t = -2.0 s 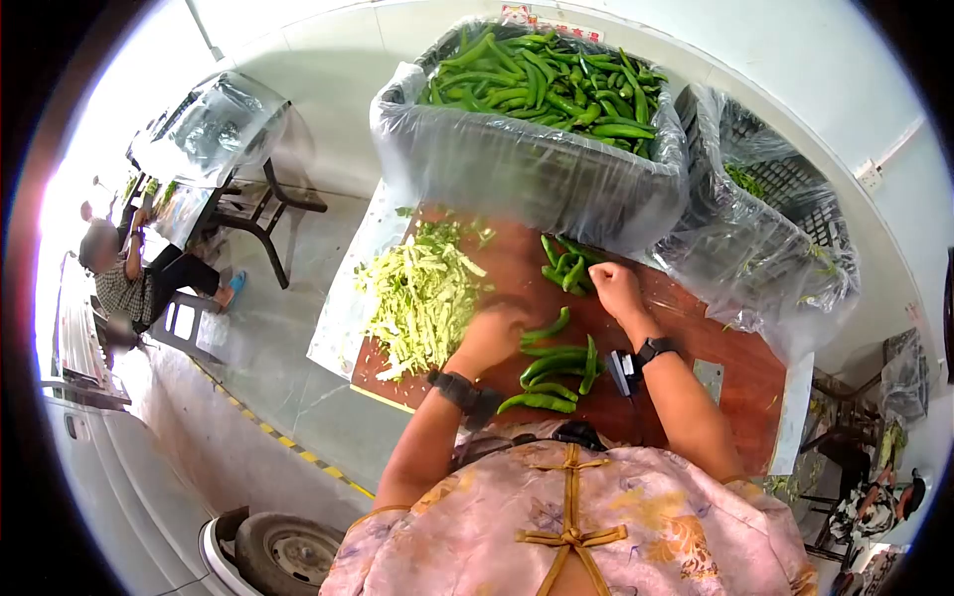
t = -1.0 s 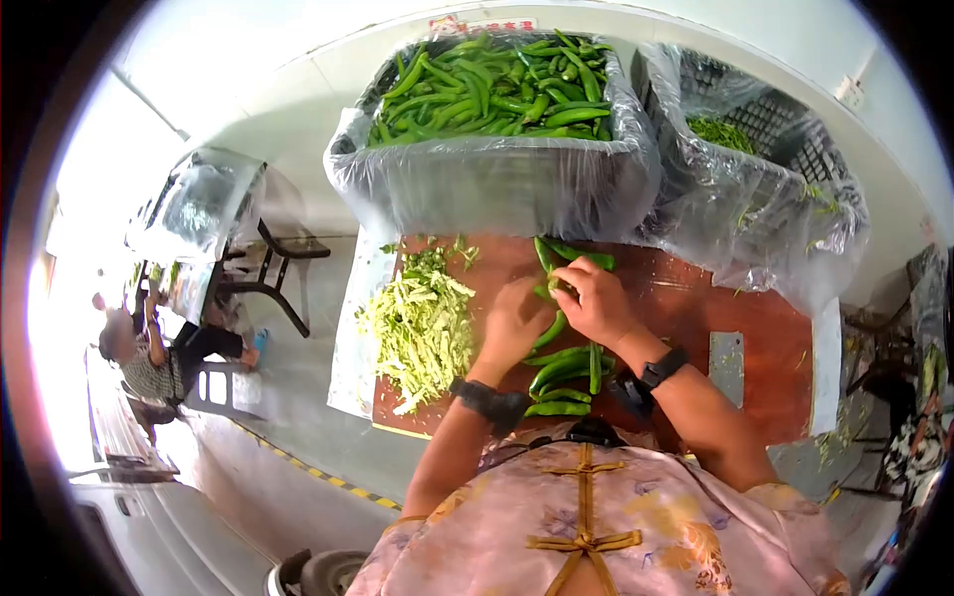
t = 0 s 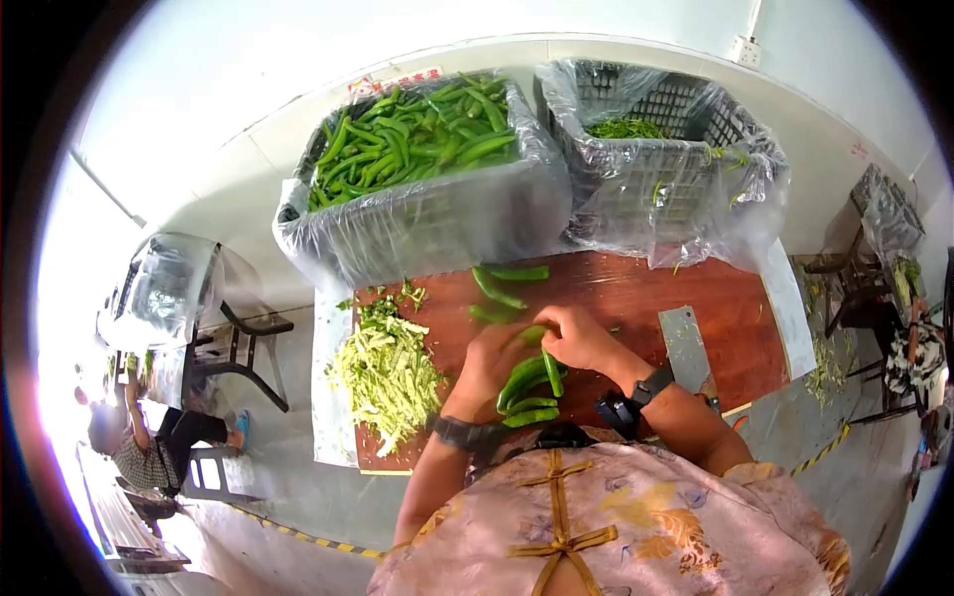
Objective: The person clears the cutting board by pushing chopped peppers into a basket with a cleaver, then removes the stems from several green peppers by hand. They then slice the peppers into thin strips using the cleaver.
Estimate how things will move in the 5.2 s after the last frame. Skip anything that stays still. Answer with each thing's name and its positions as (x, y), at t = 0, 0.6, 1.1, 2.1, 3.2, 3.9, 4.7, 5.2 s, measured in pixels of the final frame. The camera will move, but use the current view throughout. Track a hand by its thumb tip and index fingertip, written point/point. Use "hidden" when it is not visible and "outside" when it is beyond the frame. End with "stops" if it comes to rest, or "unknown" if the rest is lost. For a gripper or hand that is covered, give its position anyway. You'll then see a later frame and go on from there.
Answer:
large dark green pepper: (517, 273) (517, 273) (517, 273) (517, 273) (517, 273) (517, 273) (509, 279) (499, 319)
long curved green pepper: (495, 292) (495, 292) (495, 292) (495, 292) (507, 336) (509, 368) hidden hidden
plump green pepper: (529, 334) (525, 340) (528, 343) (505, 366) hidden hidden hidden hidden
left hand: (523, 340)/(529, 323) (511, 337)/(517, 328) (512, 338)/(521, 331) (498, 352)/(500, 345) (513, 342)/(506, 328) (505, 351)/(501, 332) (511, 349)/(508, 332) (505, 329)/(496, 310)
right hand: (544, 333)/(535, 322) (538, 335)/(528, 333) (542, 338)/(529, 341) (527, 305)/(531, 296) (518, 322)/(516, 324) (566, 281)/(555, 290) (535, 273)/(535, 268) (517, 298)/(514, 306)

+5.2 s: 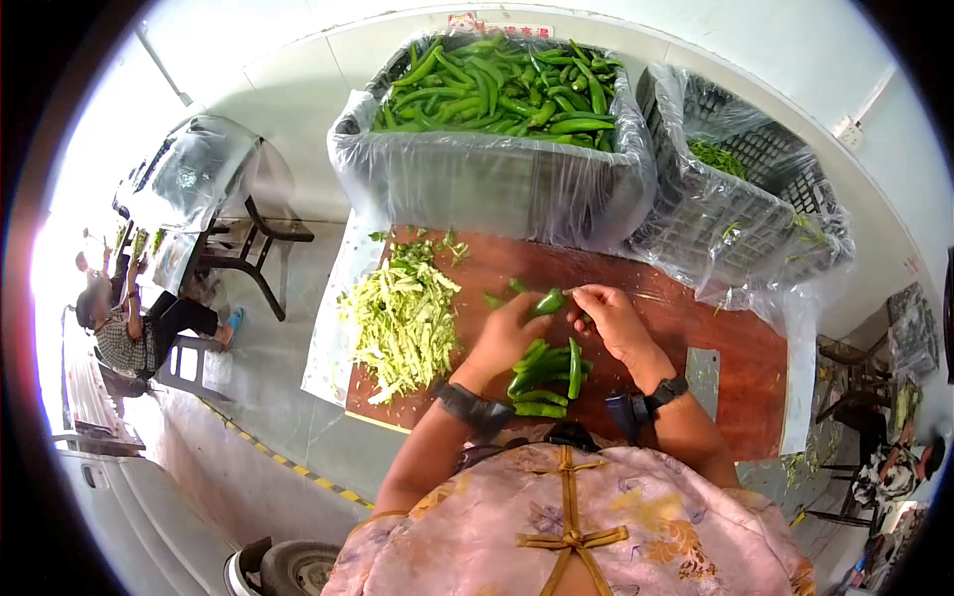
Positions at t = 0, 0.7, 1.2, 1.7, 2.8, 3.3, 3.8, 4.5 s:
large dark green pepper: (544, 305) (550, 344) (550, 343) (547, 343) (548, 342) (549, 352) (556, 355) (560, 412)
left hand: (547, 318)/(544, 295) (548, 353)/(556, 331) (544, 356)/(552, 335) (545, 353)/(553, 334) (540, 349)/(553, 345) (544, 361)/(552, 346) (546, 362)/(558, 349) (525, 310)/(522, 282)
right hand: (571, 291)/(563, 298) (577, 338)/(568, 333) (575, 342)/(565, 332) (571, 334)/(561, 331) (562, 346)/(557, 331) (570, 357)/(560, 344) (571, 346)/(568, 349) (615, 324)/(609, 331)

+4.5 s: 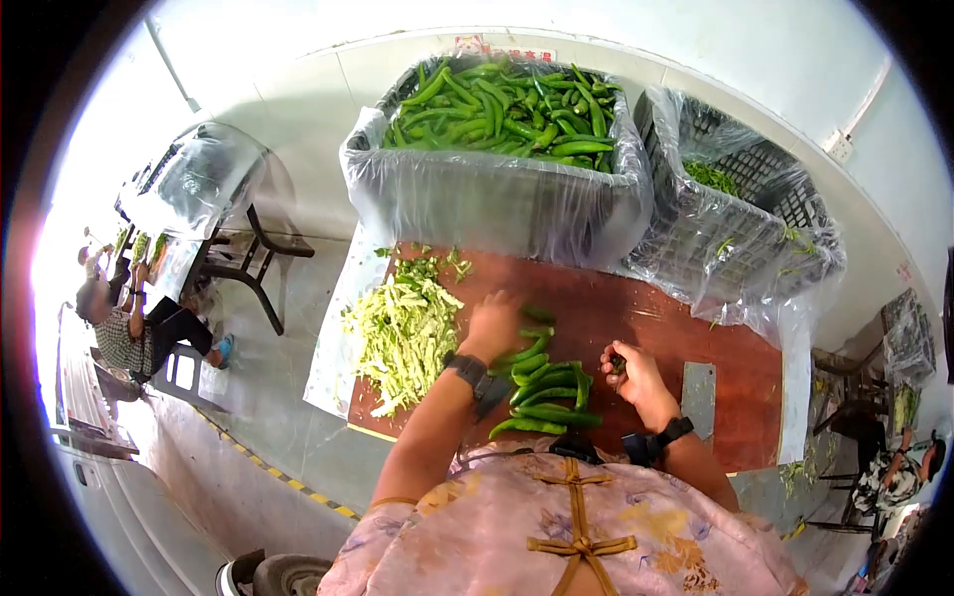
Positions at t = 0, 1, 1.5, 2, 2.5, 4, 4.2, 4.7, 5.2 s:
short green pepper: (537, 313) (540, 326) (549, 347) (552, 361) (529, 378) hidden hidden hidden hidden
light green pepper: (532, 331) (532, 331) (532, 331) (532, 331) (557, 363) (428, 380) (434, 396) (467, 438) (444, 450)
long bright green pepper: (528, 426) (528, 426) (528, 426) (528, 426) (528, 426) (515, 426) (518, 398) (540, 337) (540, 337)
slender green pepper: (581, 386) (581, 386) (581, 386) (581, 386) (581, 386) (576, 372) (584, 346) (610, 297) (610, 297)
curved dark green pepper: (544, 383) (544, 383) (544, 383) (544, 383) (544, 383) (526, 393) (527, 363) (553, 292) (553, 292)
left hand: (527, 325)/(525, 299) (532, 333)/(539, 323) (541, 354)/(551, 336) (543, 361)/(555, 345) (541, 350)/(551, 339) (449, 373)/(447, 352) (441, 375)/(438, 365) (463, 406)/(460, 402) (438, 420)/(431, 412)
right hand: (614, 338)/(609, 346) (569, 335)/(562, 329) (567, 347)/(567, 337) (580, 359)/(571, 356) (572, 348)/(567, 345) (548, 435)/(528, 401) (549, 402)/(532, 369) (653, 390)/(667, 372) (693, 451)/(721, 432)

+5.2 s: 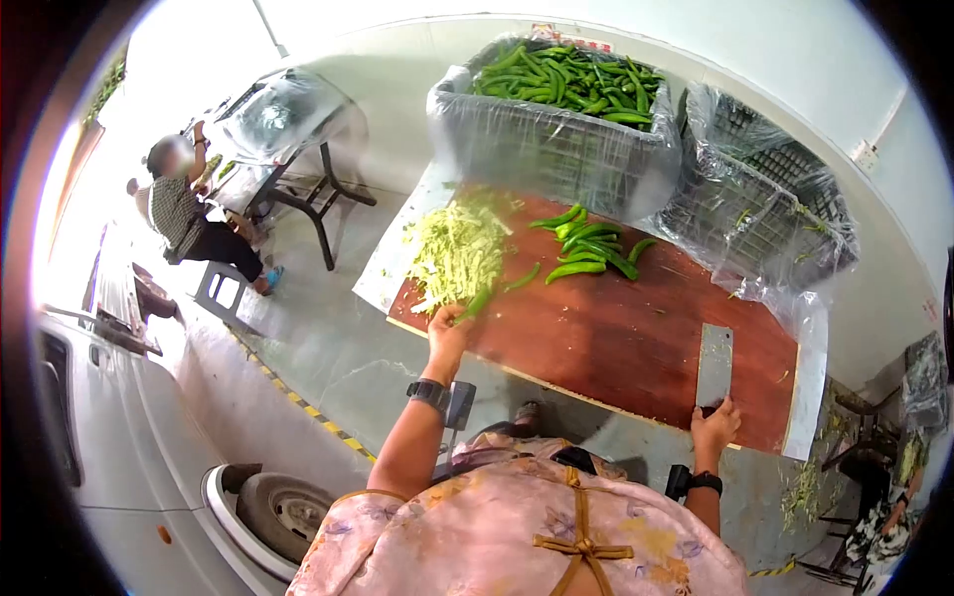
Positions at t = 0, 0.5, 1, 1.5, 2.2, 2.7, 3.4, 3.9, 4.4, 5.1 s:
steel cleaver: (715, 367) (713, 371) (638, 309) (444, 323) (427, 313) (430, 281) (585, 309) (672, 382) (645, 385) (631, 377)
light green pepper: (475, 304) (432, 320) (409, 323) (404, 312) (397, 308) (388, 309) (511, 327) (610, 340) stops
left hand: (471, 315)/(467, 307) (429, 330)/(424, 325) (401, 330)/(398, 322) (396, 322)/(392, 311) (392, 311)/(389, 302) (386, 315)/(384, 306) (464, 316)/(468, 296) (612, 344)/(619, 328) (602, 338)/(613, 335) (604, 339)/(616, 334)
right hand: (701, 409)/(730, 394) (709, 419)/(727, 410) (643, 370)/(647, 368) (458, 348)/(468, 333) (441, 333)/(455, 330) (444, 308)/(459, 304) (590, 358)/(586, 357) (667, 424)/(658, 430) (650, 425)/(638, 434) (637, 414)/(627, 426)

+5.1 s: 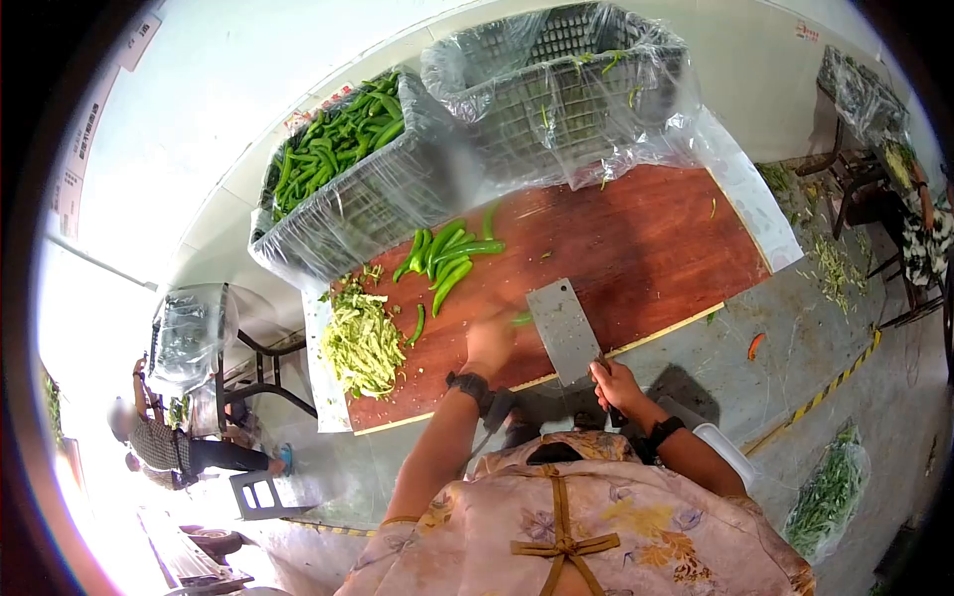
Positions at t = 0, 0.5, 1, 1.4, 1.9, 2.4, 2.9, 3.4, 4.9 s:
steel cleaver: (563, 331) (557, 329) (524, 321) (502, 328) (491, 319) (477, 311) (474, 309) (501, 306) (499, 295)
light green pepper: (519, 319) (514, 318) (497, 320) (480, 323) (473, 317) (473, 322) (472, 326) (471, 331) (503, 346)
left hand: (509, 323)/(516, 310) (509, 323)/(512, 310) (495, 327)/(490, 317) (484, 330)/(474, 325) (475, 323)/(471, 318) (469, 318)/(467, 315) (478, 321)/(477, 320) (466, 343)/(462, 340) (500, 346)/(491, 332)
right hand: (591, 359)/(593, 374) (585, 360)/(591, 376) (567, 359)/(584, 353) (551, 362)/(566, 356) (542, 352)/(556, 343) (527, 338)/(542, 332) (525, 335)/(537, 326) (535, 330)/(551, 326) (532, 342)/(541, 337)

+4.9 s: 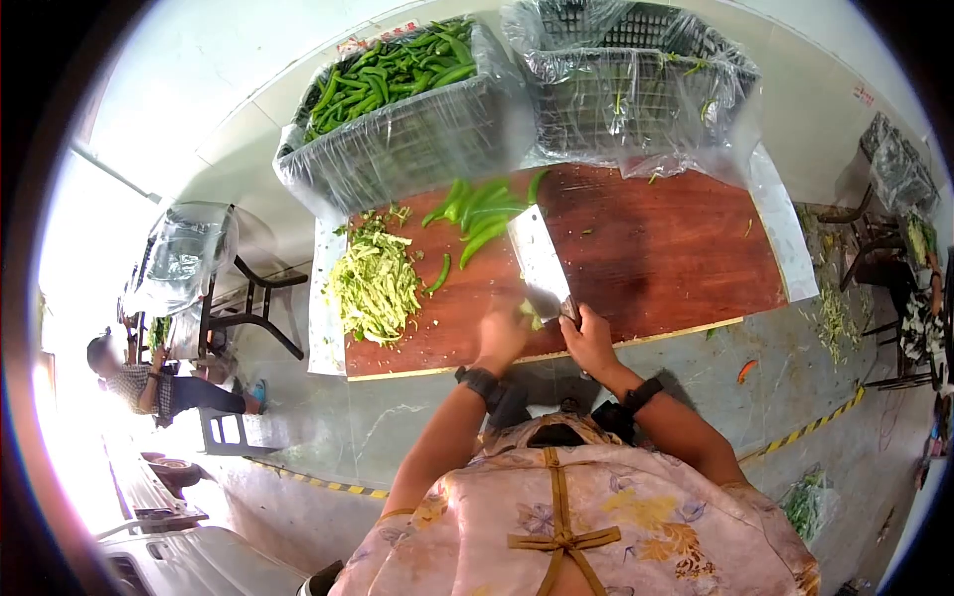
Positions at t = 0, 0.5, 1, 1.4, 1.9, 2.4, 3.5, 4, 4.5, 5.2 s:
steel cleaver: (538, 261) (526, 254) (509, 239) (571, 243) (557, 257) (559, 266) (553, 265) (545, 265) (548, 259) (553, 263)
right hand: (562, 314)/(571, 311) (548, 306)/(558, 306) (534, 290)/(544, 289) (582, 299)/(585, 300) (573, 310)/(582, 310) (576, 323)/(584, 319) (577, 315)/(586, 313) (573, 313)/(581, 311) (566, 300)/(570, 303) (566, 302)/(566, 304)

